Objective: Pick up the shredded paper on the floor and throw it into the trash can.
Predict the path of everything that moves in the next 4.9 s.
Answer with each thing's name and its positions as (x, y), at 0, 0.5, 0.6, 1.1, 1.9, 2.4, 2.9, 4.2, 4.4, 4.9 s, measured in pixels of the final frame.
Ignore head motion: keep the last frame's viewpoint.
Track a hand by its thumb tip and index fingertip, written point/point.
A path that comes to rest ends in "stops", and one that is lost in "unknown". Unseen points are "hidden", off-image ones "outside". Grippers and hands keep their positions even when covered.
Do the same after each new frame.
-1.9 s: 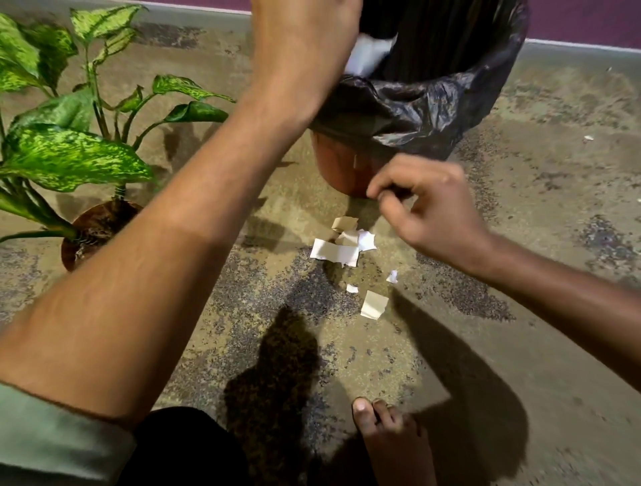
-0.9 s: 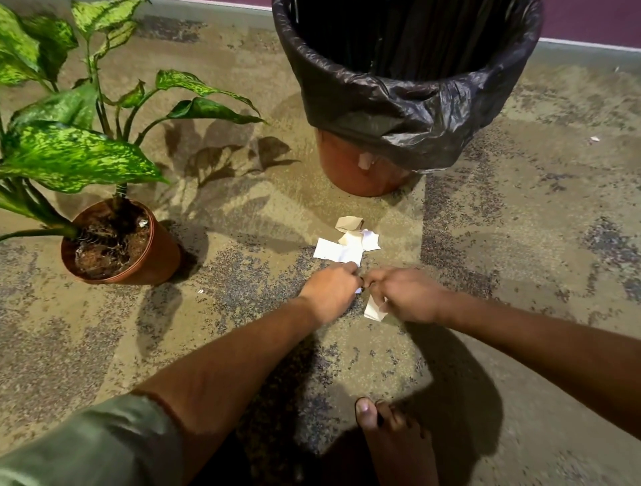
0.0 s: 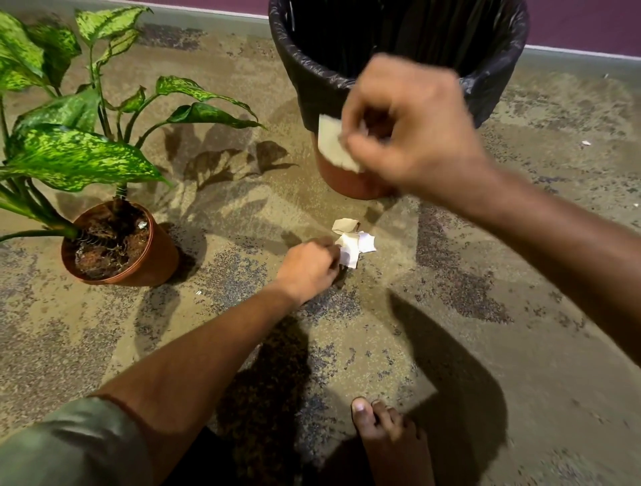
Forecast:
tiny white paper scrap: (365, 223) (378, 145) (399, 89) hidden hidden hidden hidden hidden hidden hidden
bunch of white and tan paper scraps: (347, 243) (347, 243) (347, 243) (347, 243) (347, 243) (333, 256) (332, 252) hidden hidden hidden
white square paper scrap: (367, 243) (367, 243) (367, 243) (367, 243) (367, 243) (367, 243) (367, 243) (367, 243) (367, 243) (365, 273)
left hand: (338, 260)/(337, 255) (366, 144)/(365, 144) (386, 83)/(383, 84) (363, 70)/(377, 43) (188, 293)/(192, 287) (194, 288)/(196, 295) (314, 244)/(316, 240) (357, 9)/(357, 18) (352, 26)/(360, 24) (324, 233)/(334, 231)
right hand: (379, 260)/(374, 267) (365, 396)/(365, 388) unknown

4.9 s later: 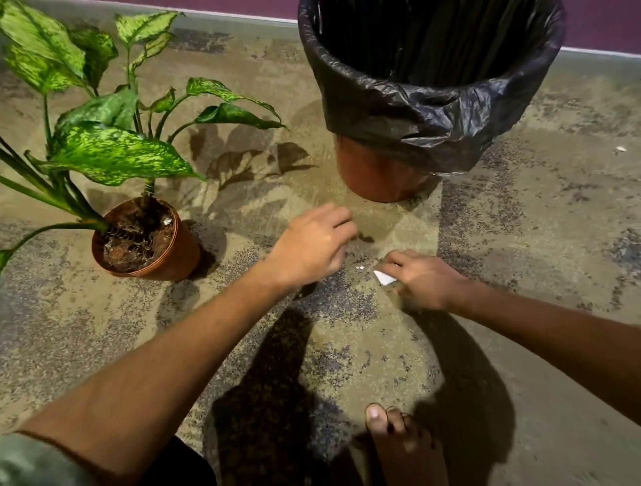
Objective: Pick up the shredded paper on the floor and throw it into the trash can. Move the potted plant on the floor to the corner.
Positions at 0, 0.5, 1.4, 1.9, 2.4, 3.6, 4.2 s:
white square paper scrap: (385, 277) (364, 266) (339, 108) outside hidden hidden hidden
left hand: (344, 235)/(354, 232) (303, 291)/(306, 288) (305, 126)/(302, 128) (365, 19)/outside (294, 231)/(313, 219) (156, 289)/(74, 249) (145, 277)/(75, 229)
right hand: (398, 283)/(372, 257) (361, 268)/(356, 261) (336, 118)/(337, 121) (430, 100)/(425, 73) (336, 78)/(325, 80) (170, 276)/(173, 213) (136, 284)/(157, 215)

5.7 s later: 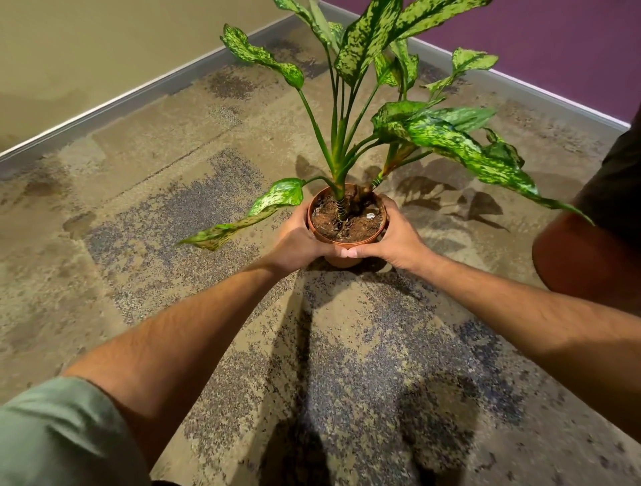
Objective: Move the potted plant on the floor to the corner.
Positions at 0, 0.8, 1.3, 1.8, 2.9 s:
potted plant: (350, 180) outside hidden hidden hidden
left hand: (346, 258)/(327, 208) (333, 121)/(294, 61) unknown
right hand: (345, 256)/(368, 202) (325, 117)/(356, 53) unknown

